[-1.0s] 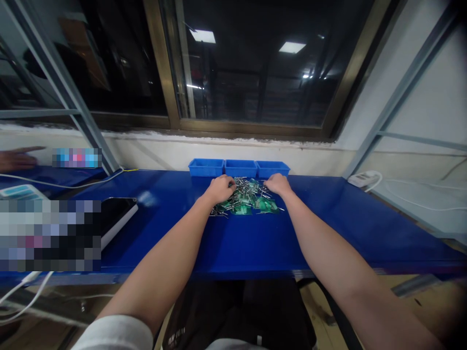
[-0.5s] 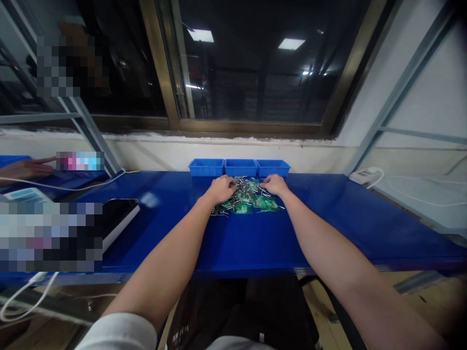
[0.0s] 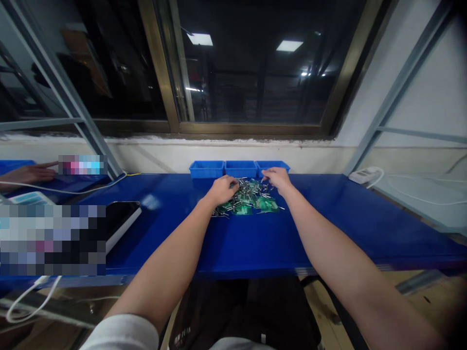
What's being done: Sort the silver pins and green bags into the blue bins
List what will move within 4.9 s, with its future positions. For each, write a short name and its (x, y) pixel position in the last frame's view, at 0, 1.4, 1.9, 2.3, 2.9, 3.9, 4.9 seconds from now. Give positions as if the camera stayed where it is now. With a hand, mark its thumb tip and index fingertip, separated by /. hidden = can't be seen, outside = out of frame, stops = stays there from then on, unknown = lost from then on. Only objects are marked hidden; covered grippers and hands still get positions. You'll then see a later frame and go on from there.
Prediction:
silver pin: hidden hidden hidden hidden hidden (256, 190) (250, 182)
left hand: (239, 186)/(238, 186) (222, 184)/(228, 181) (221, 185)/(226, 182) (229, 182)/(229, 178) (236, 187)/(235, 185) (237, 187)/(236, 187) (240, 185)/(239, 179)
right hand: (261, 173)/(263, 175) (256, 174)/(257, 179) (262, 175)/(261, 176) (269, 170)/(269, 167) (263, 187)/(262, 187) (257, 193)/(258, 193) (253, 183)/(252, 185)

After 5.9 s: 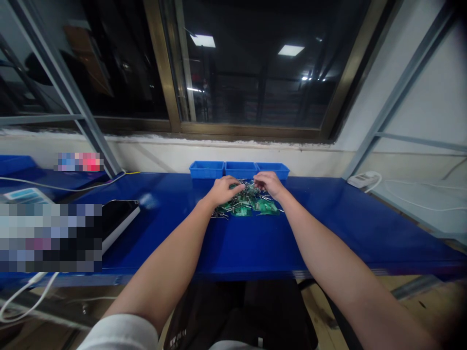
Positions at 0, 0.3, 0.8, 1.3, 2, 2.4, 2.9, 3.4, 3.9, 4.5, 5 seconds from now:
silver pin: (254, 180) (266, 174) hidden hidden hidden hidden hidden hidden hidden hidden hidden
silver pin: hidden hidden hidden hidden (265, 179) (244, 181) (253, 176) hidden hidden hidden hidden
left hand: (244, 186)/(242, 187) (240, 183)/(238, 186) (237, 185)/(236, 186) (235, 187)/(235, 187) (238, 186)/(238, 182) (246, 188)/(246, 189) (245, 185)/(243, 182) (233, 179)/(234, 180) (232, 182)/(232, 180) stops
right hand: (254, 177)/(255, 183) (266, 171)/(265, 173) (266, 177)/(265, 179) (273, 185)/(276, 184) (264, 175)/(263, 178) (243, 182)/(247, 183) (252, 174)/(254, 182) (267, 167)/(268, 166) (266, 185)/(268, 185) (266, 192)/(269, 193) (270, 186)/(274, 185)

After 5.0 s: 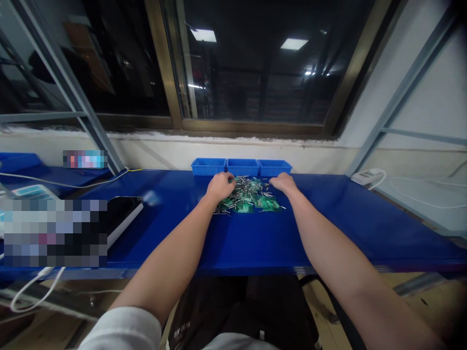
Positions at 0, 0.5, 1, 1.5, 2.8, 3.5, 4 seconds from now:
silver pin: hidden hidden (276, 179) (245, 178) hidden hidden hidden
left hand: (234, 181)/(235, 180) (234, 181)/(234, 180) (236, 181)/(236, 179) (247, 182)/(248, 184) (239, 181)/(238, 180) (242, 186)/(241, 184) (242, 186)/(240, 183)
right hand: (272, 182)/(276, 182) (291, 175)/(289, 174) (276, 180)/(275, 180) (247, 178)/(248, 179) (262, 181)/(261, 172) (271, 183)/(265, 181) (269, 191)/(264, 188)

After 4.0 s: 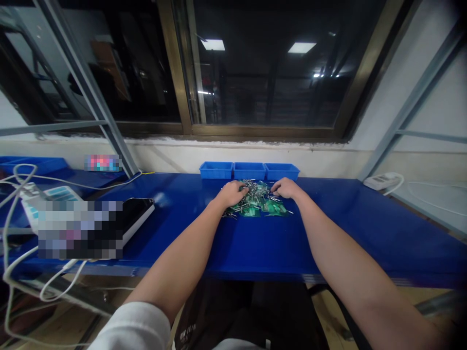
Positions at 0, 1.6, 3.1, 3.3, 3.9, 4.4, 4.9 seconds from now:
silver pin: hidden hidden hidden (258, 189) (254, 182) (250, 182) (268, 172)

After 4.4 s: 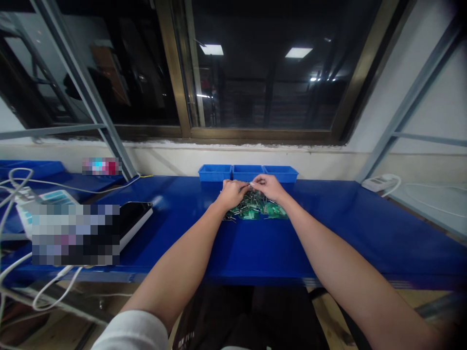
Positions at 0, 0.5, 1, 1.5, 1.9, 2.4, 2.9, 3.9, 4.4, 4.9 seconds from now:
silver pin: (250, 185) (267, 174) hidden hidden hidden hidden hidden hidden hidden hidden
silver pin: hidden hidden hidden hidden hidden hidden (267, 196) (254, 185) (262, 182) (280, 173)
left hand: (249, 187)/(250, 191) (246, 185)/(245, 185) (243, 187)/(244, 186) (244, 188)/(244, 186) (244, 189)/(245, 188) (245, 190)/(245, 188) (245, 190)/(245, 188) (250, 186)/(250, 191) (247, 185)/(246, 182) (245, 186)/(245, 186)
right hand: (251, 184)/(253, 186) (267, 171)/(267, 184) (284, 166)/(279, 168) (273, 190)/(270, 190) (269, 197)/(267, 197) (269, 198)/(266, 198) (270, 198)/(269, 200) (254, 185)/(256, 186) (261, 179)/(270, 189) (283, 165)/(276, 171)

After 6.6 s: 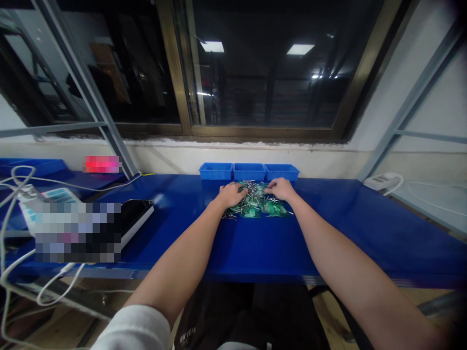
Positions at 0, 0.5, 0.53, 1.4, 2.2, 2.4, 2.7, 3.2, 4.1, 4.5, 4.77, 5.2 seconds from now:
silver pin: (266, 190) (265, 182) (265, 181) (253, 182) hidden hidden hidden hidden hidden hidden hidden hidden
silver pin: hidden hidden hidden hidden hidden hidden hidden hidden hidden (265, 189) (264, 182) (254, 184)
left hand: (248, 189)/(245, 188) (247, 187)/(245, 185) (248, 187)/(245, 184) (252, 185)/(251, 192) (249, 186)/(249, 184) (249, 186)/(249, 185) (249, 187)/(248, 185) (247, 188)/(246, 185) (248, 190)/(247, 188) (248, 190)/(248, 187) (249, 189)/(249, 185) (256, 189)/(255, 193)
right hand: (266, 192)/(268, 190) (265, 185)/(267, 182) (264, 184)/(267, 181) (254, 179)/(257, 180) (282, 162)/(275, 169) (291, 163)/(283, 166) (294, 163)/(280, 169) (271, 188)/(270, 186) (268, 193)/(267, 191) (264, 191)/(267, 193) (264, 185)/(265, 185) (256, 184)/(255, 184)

